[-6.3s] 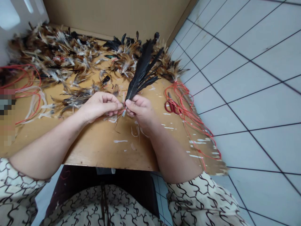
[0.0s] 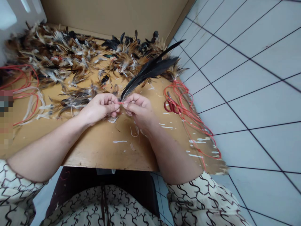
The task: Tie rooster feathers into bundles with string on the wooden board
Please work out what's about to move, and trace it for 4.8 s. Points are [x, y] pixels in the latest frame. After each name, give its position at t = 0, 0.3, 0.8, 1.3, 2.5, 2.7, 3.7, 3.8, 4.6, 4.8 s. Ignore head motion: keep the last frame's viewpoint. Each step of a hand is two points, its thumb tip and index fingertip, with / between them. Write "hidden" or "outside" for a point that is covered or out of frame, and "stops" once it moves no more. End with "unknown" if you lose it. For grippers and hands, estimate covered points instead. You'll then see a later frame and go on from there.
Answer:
black feather bundle: [150, 70] [149, 69] [151, 72] [149, 69] [147, 70] [145, 71] [151, 80] [157, 88] [150, 103] [132, 114]
left hand: [125, 108]/[118, 106] [125, 107]/[117, 106] [123, 108]/[118, 107] [122, 107]/[118, 106] [127, 106]/[118, 105] [127, 106]/[118, 105] [122, 105]/[118, 104] [121, 103]/[118, 102] [123, 101]/[119, 99] [121, 97]/[117, 97]
right hand: [121, 103]/[127, 105] [120, 103]/[126, 104] [120, 102]/[124, 105] [120, 100]/[125, 103] [119, 99]/[123, 104] [120, 99]/[124, 103] [126, 100]/[120, 100] [126, 99]/[121, 101] [123, 101]/[119, 103] [121, 104]/[118, 103]

